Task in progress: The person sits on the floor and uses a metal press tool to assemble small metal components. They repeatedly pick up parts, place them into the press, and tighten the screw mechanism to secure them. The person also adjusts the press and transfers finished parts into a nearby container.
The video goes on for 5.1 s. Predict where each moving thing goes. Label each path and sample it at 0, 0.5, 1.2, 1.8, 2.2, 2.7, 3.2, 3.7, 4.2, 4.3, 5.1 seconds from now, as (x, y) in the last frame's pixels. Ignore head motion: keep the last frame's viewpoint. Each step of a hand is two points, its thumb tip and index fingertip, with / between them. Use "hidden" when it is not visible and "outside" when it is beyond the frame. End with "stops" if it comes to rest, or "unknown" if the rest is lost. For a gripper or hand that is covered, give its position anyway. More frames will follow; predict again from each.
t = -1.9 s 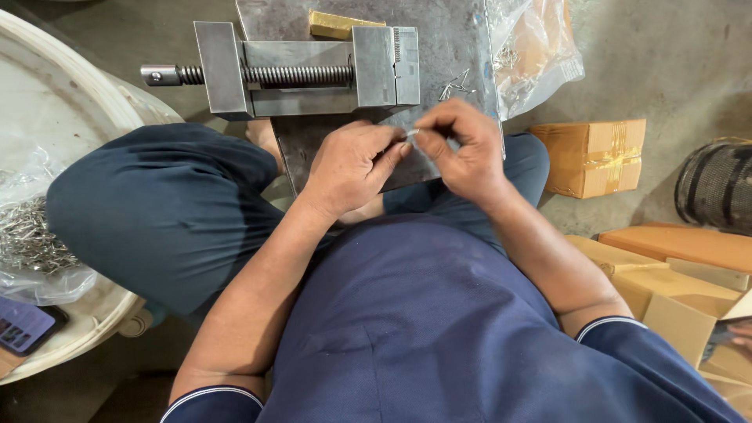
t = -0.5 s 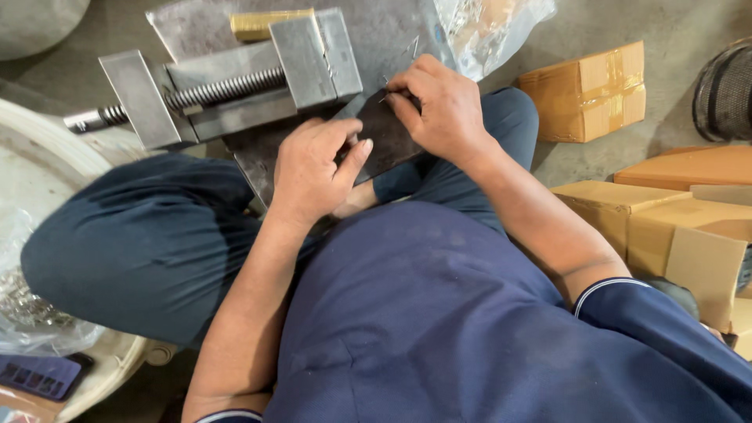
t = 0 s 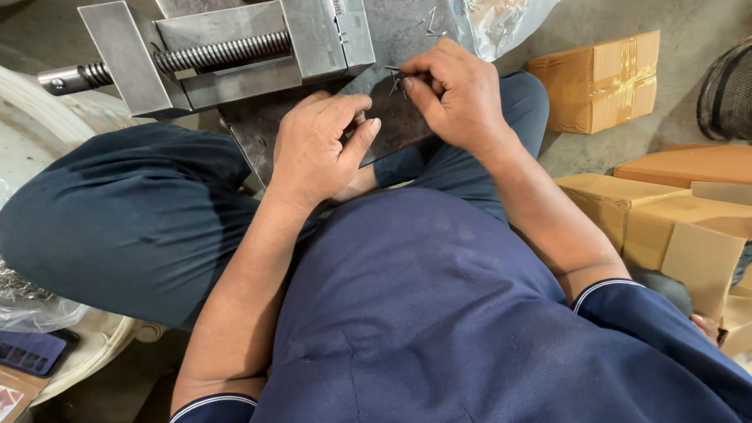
small bent metal pin: (396, 86) (393, 83) (373, 98) (377, 66) (351, 31) (353, 26) hidden hidden hidden hidden hidden
small bent metal pin: hidden hidden (369, 80) (369, 80) (369, 80) (369, 80) (369, 89) (368, 98) (365, 96) (373, 71) hidden
left hand: (376, 124)/(369, 107) (375, 125)/(368, 104) (383, 126)/(366, 120) (378, 126)/(366, 103) (375, 130)/(367, 109) (362, 110)/(355, 100) (362, 107)/(353, 97) (367, 115)/(360, 103) (363, 111)/(357, 94) (365, 113)/(355, 92) (367, 116)/(356, 98)
right hand: (409, 85)/(409, 72) (398, 77)/(403, 72) (382, 91)/(388, 90) (392, 58)/(394, 51) (362, 27)/(366, 19) (404, 49)/(406, 41) (378, 76)/(387, 61) (380, 93)/(387, 88) (377, 93)/(383, 85) (380, 68)/(389, 62) (408, 40)/(406, 28)

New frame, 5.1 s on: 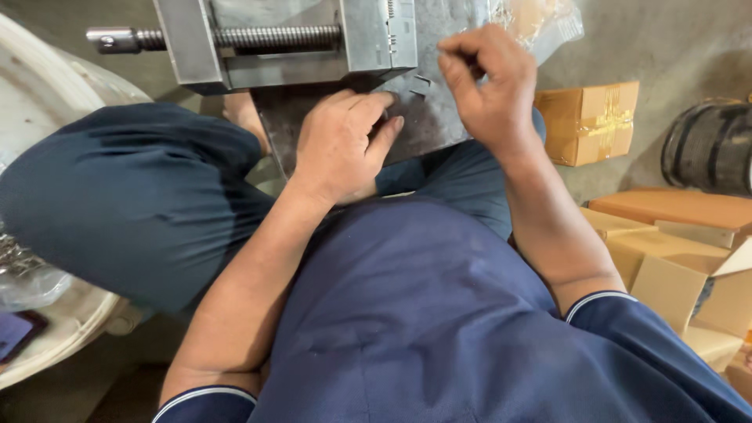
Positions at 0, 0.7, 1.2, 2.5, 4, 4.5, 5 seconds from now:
small bent metal pin: (418, 93) (419, 96) (419, 98) (419, 75) hidden hidden hidden
small bent metal pin: (422, 79) (422, 79) (422, 79) hidden (420, 77) (410, 102) (400, 110)
left hand: (399, 121)/(391, 103) (399, 125)/(394, 106) (397, 124)/(394, 105) (399, 127)/(392, 108) (399, 129)/(393, 109) (398, 124)/(395, 95) (395, 121)/(385, 122)
right hand: (445, 55)/(446, 43) (424, 103)/(428, 96) (427, 101)/(432, 94) (426, 75)/(433, 71) (435, 92)/(435, 81) (419, 105)/(424, 99) (403, 111)/(412, 106)

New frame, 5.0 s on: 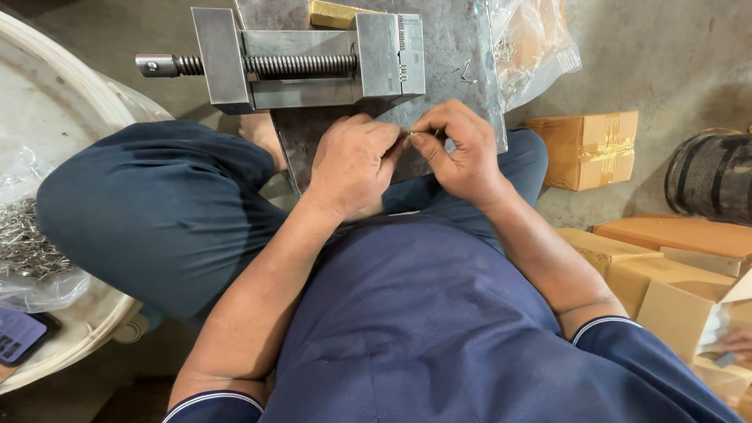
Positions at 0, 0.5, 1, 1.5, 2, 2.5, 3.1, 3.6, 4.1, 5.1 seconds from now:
small bent metal pin: (410, 134) (411, 75) (405, 77) hidden hidden hidden hidden hidden hidden hidden
small bent metal pin: hidden hidden hidden hidden (437, 113) (424, 123) (409, 134) (424, 105) (408, 81) hidden
left hand: (404, 144)/(395, 144) (411, 146)/(405, 129) (410, 148)/(405, 129) (407, 151)/(404, 130) (406, 149)/(402, 130) (410, 150)/(403, 129) (404, 144)/(401, 140) (406, 144)/(403, 122) (410, 148)/(405, 128) (407, 149)/(402, 130)
right hand: (412, 135)/(421, 131) (420, 76)/(425, 68) (415, 79)/(419, 71) (460, 81)/(475, 38) (461, 116)/(464, 97) (428, 115)/(433, 107) (427, 128)/(426, 130) (430, 107)/(434, 100) (416, 80)/(420, 73) (446, 121)/(449, 115)

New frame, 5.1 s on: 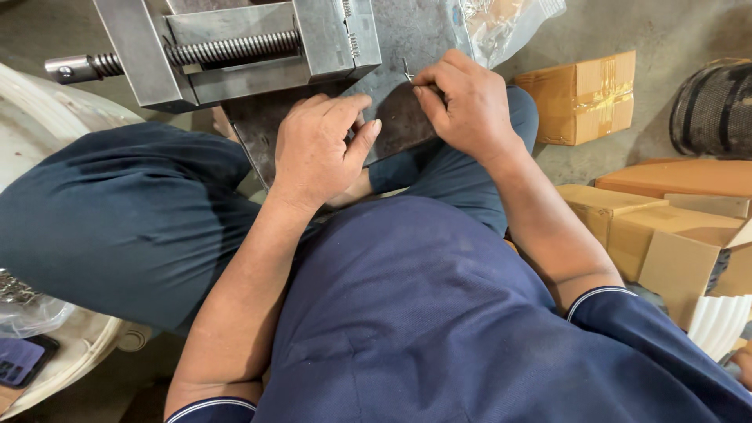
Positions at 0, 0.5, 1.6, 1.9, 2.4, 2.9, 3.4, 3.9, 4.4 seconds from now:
small bent metal pin: (409, 78) (379, 109) hidden hidden hidden hidden hidden hidden hidden
small bent metal pin: (405, 65) (405, 65) (405, 65) (405, 65) (394, 66) (388, 115) (380, 110) (370, 53) (367, 51)
left hand: (376, 126)/(368, 105) (376, 124)/(366, 124) (381, 128)/(374, 105) (380, 129)/(371, 105) (380, 127)/(373, 107) (374, 124)/(374, 101) (379, 123)/(365, 128) (381, 124)/(374, 106) (382, 124)/(375, 105)
right hand: (419, 89)/(421, 82) (389, 105)/(389, 102) (434, 33)/(437, 23) (420, 81)/(421, 70) (408, 79)/(406, 71) (400, 113)/(399, 114) (391, 108)/(395, 101) (384, 49)/(389, 44) (381, 50)/(385, 43)

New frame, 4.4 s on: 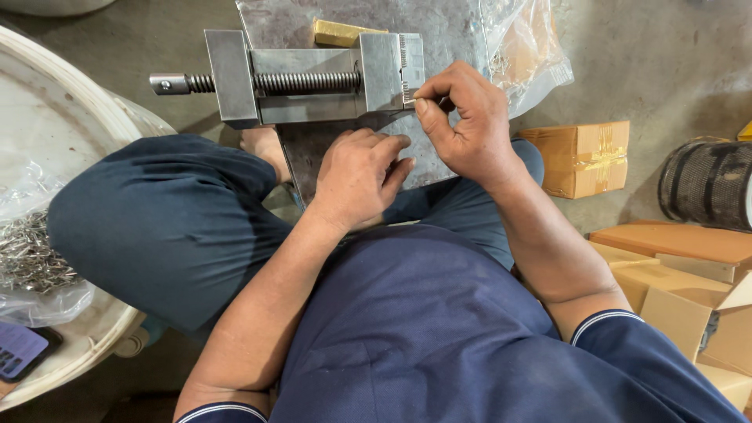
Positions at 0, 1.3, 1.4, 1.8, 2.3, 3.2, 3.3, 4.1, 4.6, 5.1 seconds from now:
bunch of metal pins: hidden hidden hidden (511, 66) (502, 66) (525, 68) (528, 67) (442, 115) stops
left hand: (411, 162)/(406, 146) (410, 165)/(404, 149) (406, 167)/(401, 150) (402, 166)/(396, 151) (402, 161)/(392, 155) (407, 159)/(398, 154) (409, 160)/(398, 155) (413, 168)/(405, 150) (415, 167)/(407, 150) (404, 166)/(395, 155)
right hand: (420, 101)/(424, 96) (416, 93)/(416, 83) (431, 93)/(430, 83) (544, 77)/(544, 67) (485, 66)/(500, 41) (537, 53)/(543, 52) (542, 55)/(548, 55) (459, 112)/(460, 104) (465, 110)/(462, 107) (446, 121)/(447, 107)

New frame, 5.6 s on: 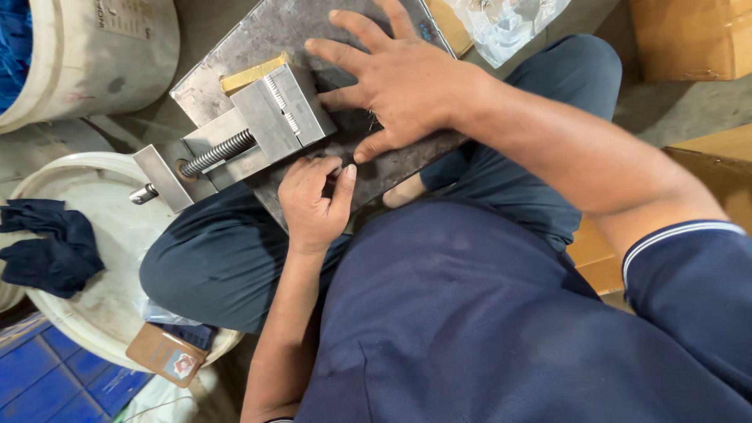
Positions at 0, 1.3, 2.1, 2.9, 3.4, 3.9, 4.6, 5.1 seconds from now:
bunch of metal pins: (374, 115) (355, 87) stops
small bent metal pin: hidden hidden (383, 122) (387, 141) (363, 153) (316, 111) (311, 116) hidden
left hand: (352, 167)/(341, 166) (364, 160)/(351, 153) (359, 168)/(346, 156) (358, 170)/(343, 143) (350, 174)/(349, 169) (353, 170)/(338, 145) (355, 169)/(342, 148) (355, 173)/(342, 153)
right hand: (361, 158)/(324, 104) (418, 130)/(413, 116) (398, 127)/(388, 120) (389, 145)/(392, 140) (367, 159)/(367, 151) (321, 111)/(320, 106) (335, 101)/(326, 90) (416, 101)/(410, 87)

